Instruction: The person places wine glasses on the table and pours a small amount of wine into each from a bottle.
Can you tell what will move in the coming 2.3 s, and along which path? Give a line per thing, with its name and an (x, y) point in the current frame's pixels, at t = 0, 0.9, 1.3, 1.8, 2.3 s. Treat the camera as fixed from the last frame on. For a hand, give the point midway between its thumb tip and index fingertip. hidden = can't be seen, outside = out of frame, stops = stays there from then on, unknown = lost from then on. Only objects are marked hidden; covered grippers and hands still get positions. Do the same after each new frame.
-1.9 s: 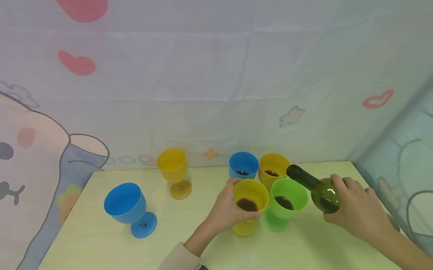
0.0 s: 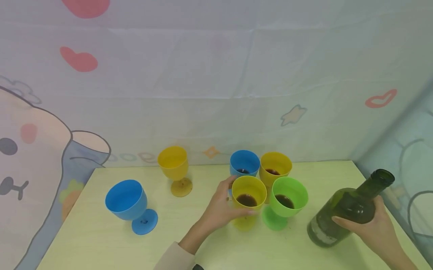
left hand: (241, 188) (193, 178) (176, 170) (171, 164) (171, 158)

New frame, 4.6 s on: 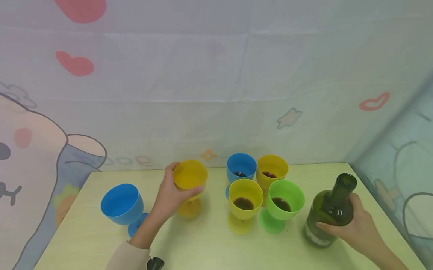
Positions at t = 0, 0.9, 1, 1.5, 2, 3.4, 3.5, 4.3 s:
dark green wine bottle: (329, 213) (325, 212) (325, 212) (326, 205) (328, 203) (329, 195) (330, 194) (331, 189)
golden yellow plastic goblet: (190, 186) (201, 200) (203, 203) (212, 208) (217, 205) (221, 205) stops
left hand: (190, 172) (202, 187) (204, 189) (215, 195) (219, 193) (224, 195) stops
right hand: (321, 204) (315, 205) (314, 204) (311, 197) (307, 194) (289, 192) (289, 190) (289, 180)

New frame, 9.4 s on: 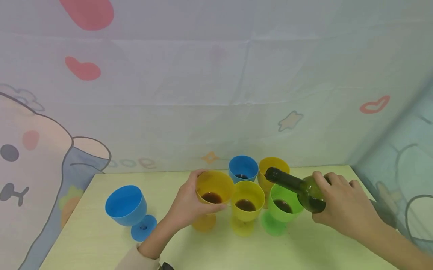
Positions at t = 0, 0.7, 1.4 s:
dark green wine bottle: (332, 198) (331, 212) (325, 213)
golden yellow plastic goblet: (212, 197) (208, 184) (211, 177)
left hand: (215, 184) (210, 171) (210, 164)
right hand: (309, 193) (317, 196) (318, 198)

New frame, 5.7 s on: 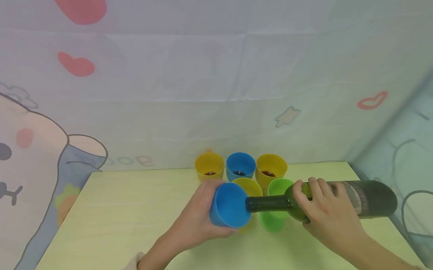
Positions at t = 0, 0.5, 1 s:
dark green wine bottle: (332, 200) (337, 195) (341, 193)
right hand: (295, 196) (296, 189) (298, 186)

